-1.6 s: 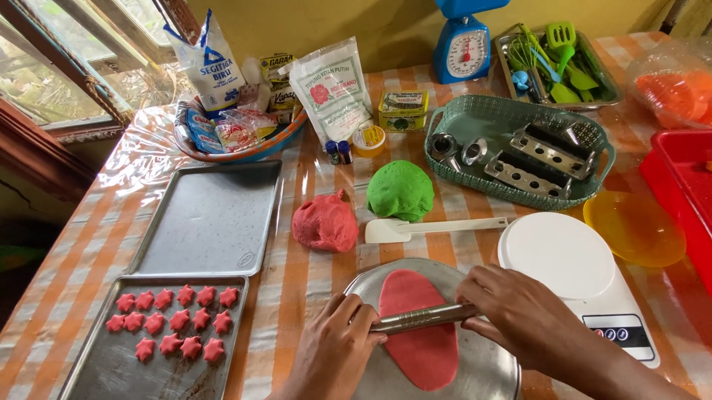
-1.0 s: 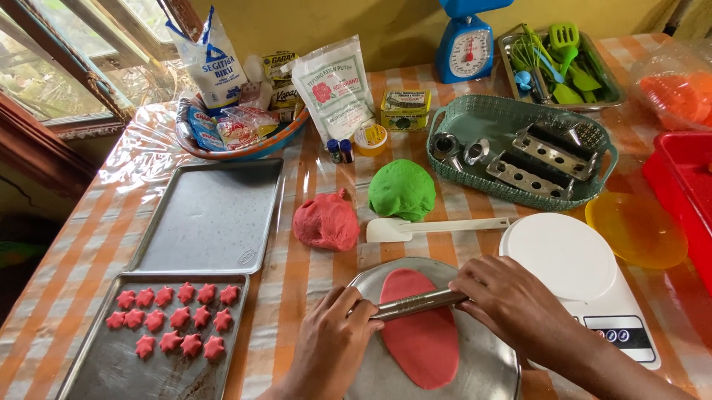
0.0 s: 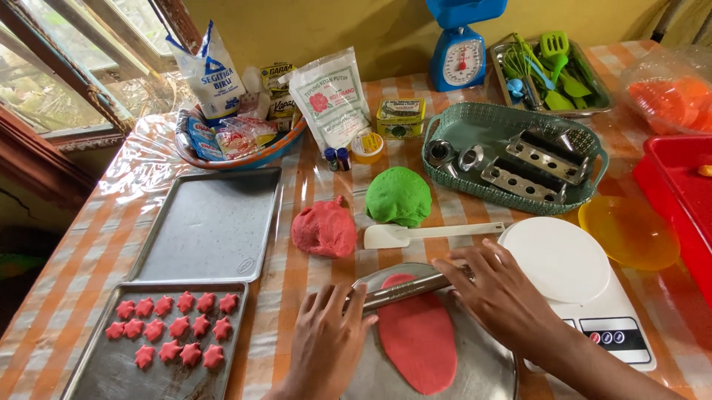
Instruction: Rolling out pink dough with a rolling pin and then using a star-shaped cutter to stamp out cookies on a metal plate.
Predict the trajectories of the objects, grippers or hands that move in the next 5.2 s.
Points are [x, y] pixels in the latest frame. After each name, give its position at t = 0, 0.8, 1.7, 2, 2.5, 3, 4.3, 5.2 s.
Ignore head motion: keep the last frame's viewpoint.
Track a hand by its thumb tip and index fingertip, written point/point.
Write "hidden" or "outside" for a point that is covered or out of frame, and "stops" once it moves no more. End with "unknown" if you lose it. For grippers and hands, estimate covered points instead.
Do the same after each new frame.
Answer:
steel rolling pin: [407, 289] [401, 274] [405, 294] [432, 268] outside outside hidden hidden
metal cookie cutter with black handle: [524, 181] [524, 181] [524, 181] [524, 181] [524, 181] [524, 181] [427, 300] [422, 322]
left hand: [373, 322]/[365, 287] [356, 297]/[357, 280] [360, 285]/[378, 269] [400, 316]/[361, 261] [415, 347]/[378, 279] [416, 339]/[387, 275] [381, 316]/[372, 284] [365, 312]/[375, 288]
right hand: [475, 285]/[438, 259] [472, 269]/[444, 255] [462, 340]/[426, 290] [473, 313]/[464, 291] outside outside [415, 287]/[429, 306] [409, 311]/[423, 326]

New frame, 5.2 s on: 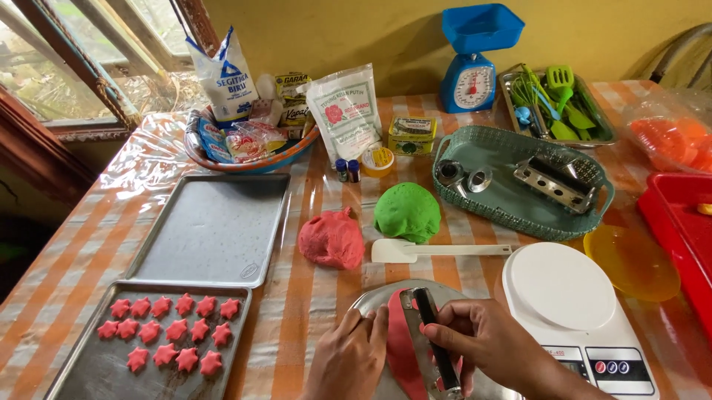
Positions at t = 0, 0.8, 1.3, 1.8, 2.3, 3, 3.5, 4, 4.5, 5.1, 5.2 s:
metal cookie cutter with black handle: [432, 342] [423, 346] [424, 345] [422, 345] [421, 347] stops
left hand: [372, 330]/[384, 305] [370, 331]/[380, 318] [369, 339]/[376, 335] [365, 342]/[375, 326] [372, 343]/[378, 319] [378, 345]/[379, 314] [374, 345]/[378, 321] [368, 345]/[377, 314] stops
right hand: [419, 331]/[433, 347] [413, 333]/[429, 326] [397, 326]/[414, 275] [404, 325]/[412, 291] [402, 323]/[414, 300] [403, 323]/[415, 295] [403, 322]/[416, 298] [430, 334]/[422, 293] [418, 327]/[420, 293] [427, 330]/[424, 300] [419, 333]/[418, 289]

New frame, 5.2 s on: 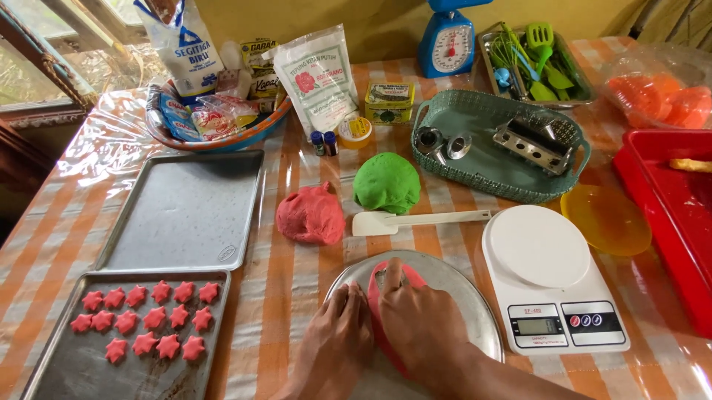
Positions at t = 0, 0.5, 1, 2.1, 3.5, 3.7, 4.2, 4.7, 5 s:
flat sheet of pink dough: [379, 320] [379, 320] [379, 320] [379, 320] [432, 323] [434, 321] [438, 314] [442, 318] [452, 318]
metal cookie cutter with black handle: [399, 317] [399, 318] [398, 320] [397, 317] [415, 319] stops
left hand: [350, 317]/[361, 291] [352, 316]/[360, 289] [354, 318]/[359, 292] [355, 316]/[359, 287] [399, 331]/[419, 301] [398, 329]/[422, 299] [397, 331]/[421, 298] [397, 331]/[421, 301] [402, 334]/[421, 302]
right hand: [402, 302]/[400, 259] [409, 304]/[403, 267] [407, 297]/[401, 260] [403, 300]/[400, 257] [414, 298]/[401, 261] [411, 291]/[407, 284] [430, 282]/[425, 277] [443, 305]/[428, 294] [454, 303]/[442, 300]

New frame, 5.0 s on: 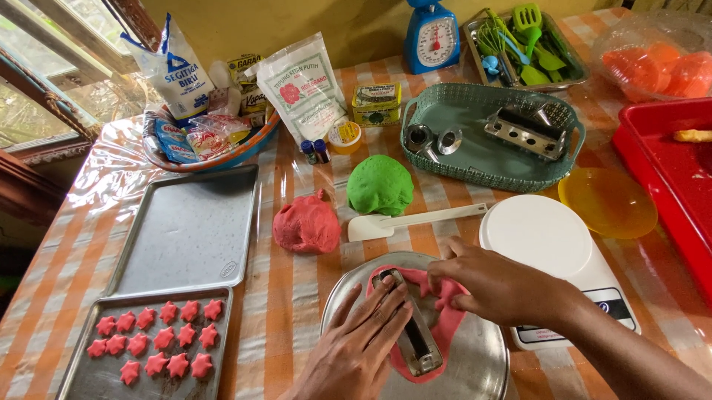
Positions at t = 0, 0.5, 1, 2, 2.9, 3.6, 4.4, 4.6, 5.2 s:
flat sheet of pink dough: [447, 320] [448, 332] [447, 317] [379, 330] [380, 333] [380, 330] [381, 325] [380, 325] [373, 317]
left hand: [396, 339]/[412, 306] [395, 342]/[412, 306] [395, 343]/[412, 307] [418, 391]/[427, 380] [405, 380]/[391, 384] [399, 372]/[377, 373] [380, 344]/[374, 337] [370, 345]/[370, 338] [360, 323]/[354, 326]
right hand: [451, 303]/[439, 301] [469, 353]/[450, 336] [480, 376]/[461, 374] [389, 323]/[386, 272] [392, 318]/[387, 272] stops

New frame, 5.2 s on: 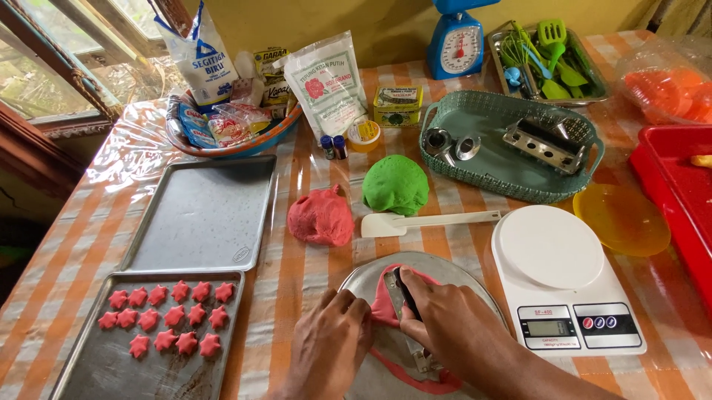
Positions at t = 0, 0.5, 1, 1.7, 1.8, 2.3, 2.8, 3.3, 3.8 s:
flat sheet of pink dough: [383, 312] [379, 303] [381, 295] [380, 276] [378, 276] [363, 301] [368, 302] [373, 287] [375, 295]
left hand: [370, 316]/[364, 319] [371, 308]/[365, 309] [387, 304]/[378, 292] [351, 289]/[368, 285] [357, 289]/[364, 280] [365, 260]/[366, 267] [368, 263]/[378, 264] [389, 309]/[390, 276] [380, 306]/[385, 282]

